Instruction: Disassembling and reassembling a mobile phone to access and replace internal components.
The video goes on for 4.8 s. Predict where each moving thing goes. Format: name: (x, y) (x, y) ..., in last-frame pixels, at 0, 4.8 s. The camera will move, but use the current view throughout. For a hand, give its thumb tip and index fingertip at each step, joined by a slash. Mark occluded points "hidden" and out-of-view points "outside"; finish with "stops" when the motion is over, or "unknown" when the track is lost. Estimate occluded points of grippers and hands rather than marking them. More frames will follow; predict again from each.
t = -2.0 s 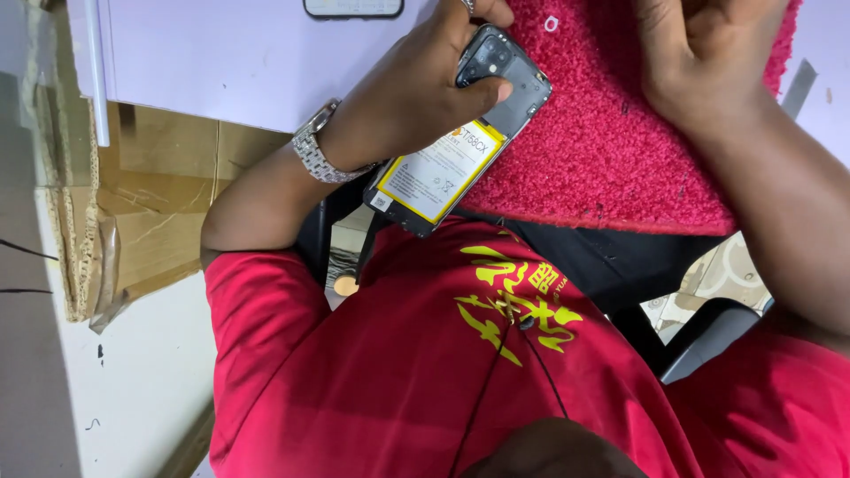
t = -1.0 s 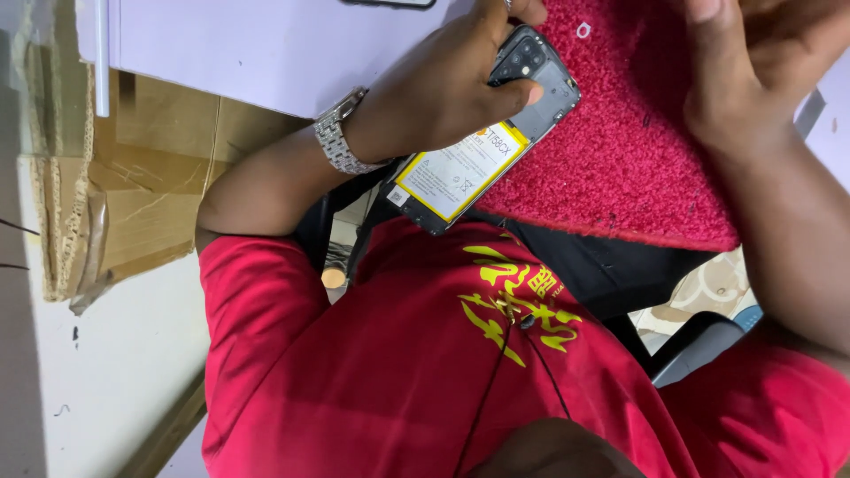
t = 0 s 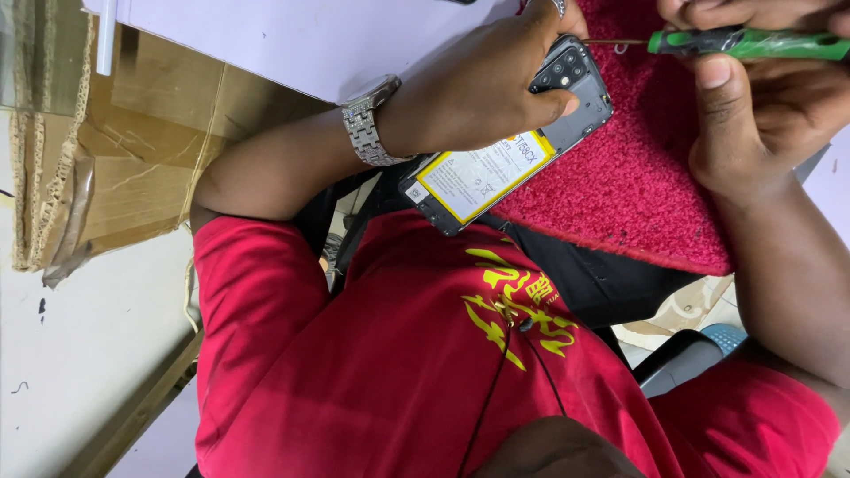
opened phone with yellow-edged battery: (509, 138) (578, 119)
left hand: (568, 102)/(571, 41) (537, 121)/(562, 73)

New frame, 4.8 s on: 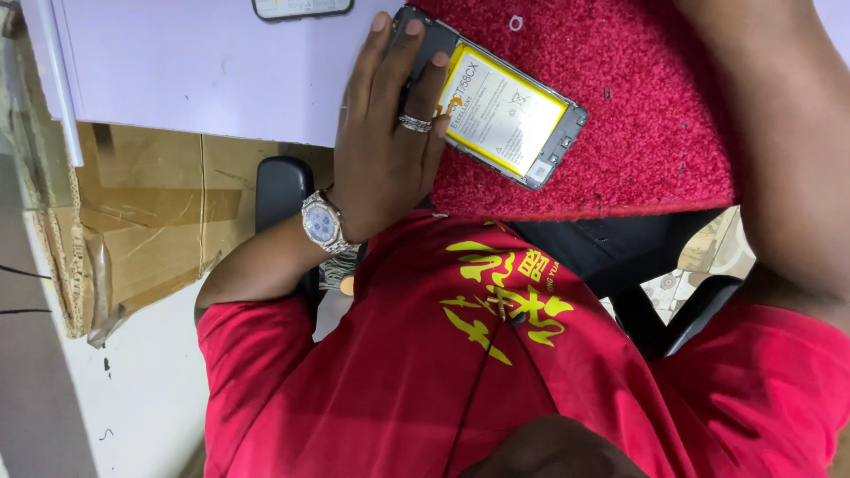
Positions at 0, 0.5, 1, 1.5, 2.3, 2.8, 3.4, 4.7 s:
opened phone with yellow-edged battery: (479, 98) (477, 105) (473, 107) (473, 99) (459, 97) (478, 88) stops
green-handled screwdriver: hidden hidden (558, 31) (566, 22) (581, 7) outside outside outside
left hand: (445, 110)/(442, 60) (445, 113)/(438, 68) (476, 110)/(454, 74) (486, 107)/(468, 115) (466, 115)/(456, 90) (464, 108)/(424, 52) (458, 106)/(425, 51) (457, 106)/(423, 52)

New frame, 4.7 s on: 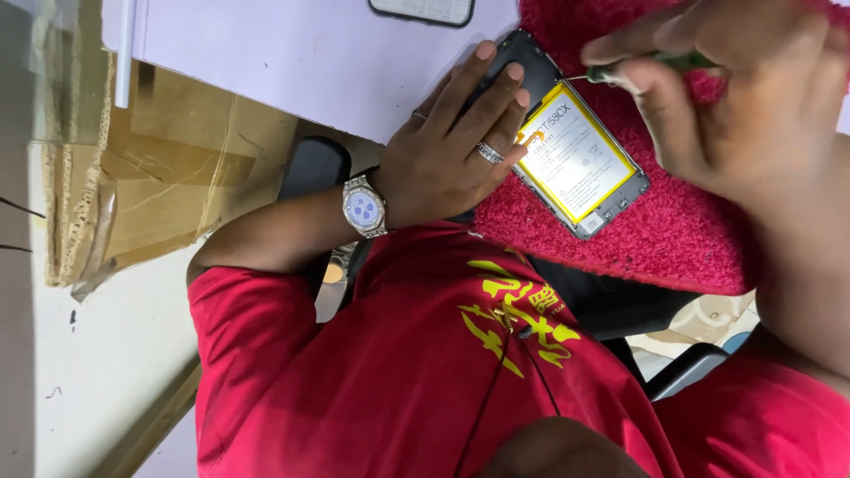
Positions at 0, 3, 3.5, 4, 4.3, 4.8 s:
opened phone with yellow-edged battery: (559, 134) (562, 130) (564, 146) (564, 146) (569, 98) (588, 123)
left hand: (530, 143)/(527, 91) (518, 129)/(526, 90) (547, 278)/(577, 267) (542, 238)/(557, 217) (543, 239)/(557, 216) (537, 246)/(555, 214)

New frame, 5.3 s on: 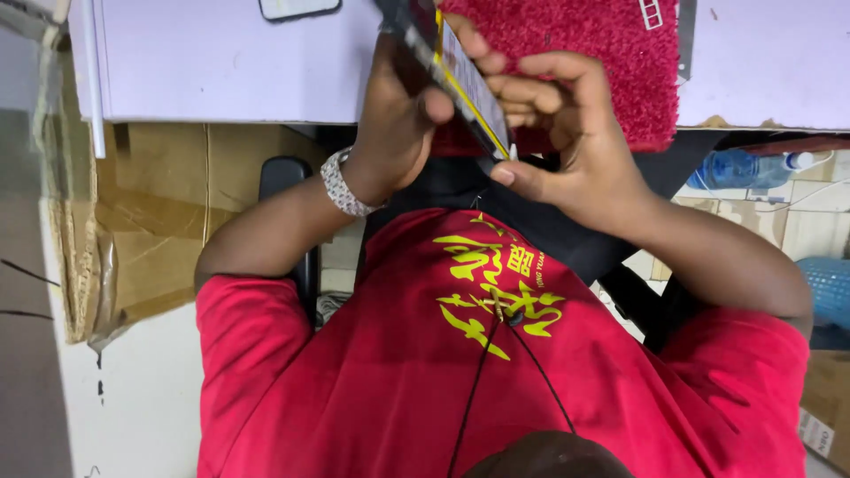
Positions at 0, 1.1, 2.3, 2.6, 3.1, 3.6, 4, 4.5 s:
opened phone with yellow-edged battery: (449, 69) (497, 57) (536, 105) (524, 105) (501, 131) (502, 122) stops
white SIM card tray: (651, 12) (616, 34) (549, 151) (551, 144) (565, 112) (585, 63) (556, 90) hidden
left hand: (440, 110)/(446, 35) (477, 66)/(459, 28) (497, 151)/(481, 112) (471, 170)/(502, 104) (492, 95)/(492, 31) (496, 73)/(457, 35) (498, 79)/(460, 41) (500, 82)/(463, 46)
right hand: (495, 176)/(520, 75) (623, 14)/(638, 1) (536, 138)/(529, 131) (535, 132)/(507, 106) (518, 132)/(514, 153) (607, 69)/(630, 67) (577, 81)/(597, 82) (538, 94)/(554, 90)

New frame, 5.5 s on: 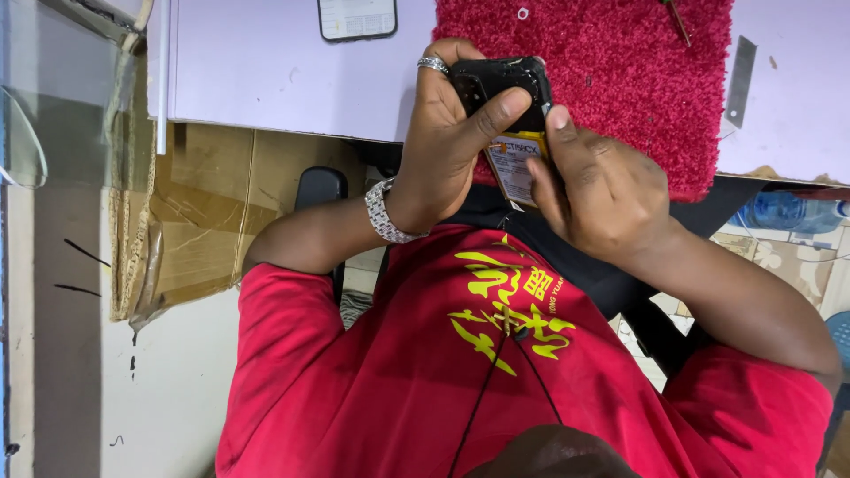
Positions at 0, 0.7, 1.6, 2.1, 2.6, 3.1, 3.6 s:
opened phone with yellow-edged battery: (511, 135) (519, 154) (646, 43) (639, 46) (673, 59) (683, 49) (763, 38)
left hand: (516, 99)/(479, 67) (487, 95)/(478, 51) unknown
right hand: (533, 163)/(558, 116) (582, 193)/(486, 145) (683, 66)/(585, 41) (686, 56)/(584, 41) (731, 49)/(631, 59) (745, 37)/(619, 43) (837, 29)/(702, 24)

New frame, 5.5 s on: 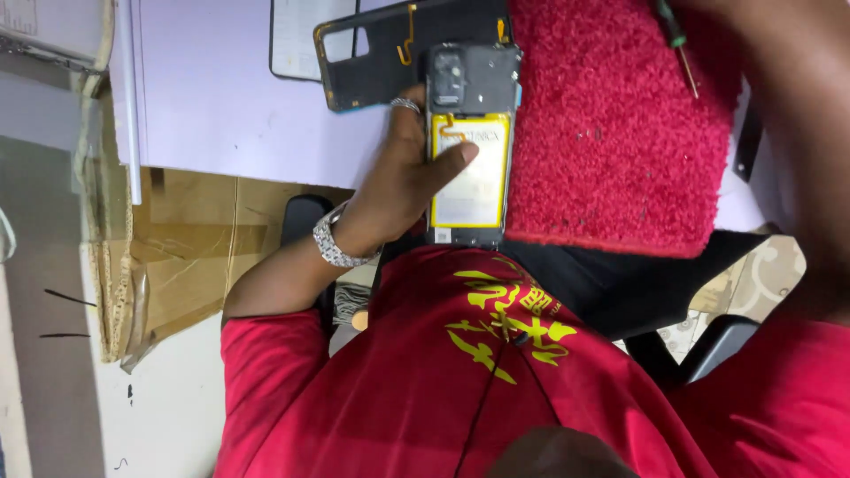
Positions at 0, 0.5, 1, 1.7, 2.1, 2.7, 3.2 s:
green-handled screwdriver: (671, 27) hidden hidden (700, 66) (687, 70) (685, 65) (623, 45)
left hand: (471, 150)/(451, 106) (465, 147)/(449, 97) (463, 149)/(446, 95) (464, 143)/(445, 78) (467, 144)/(445, 77) (479, 144)/(440, 40) (479, 139)/(494, 70)

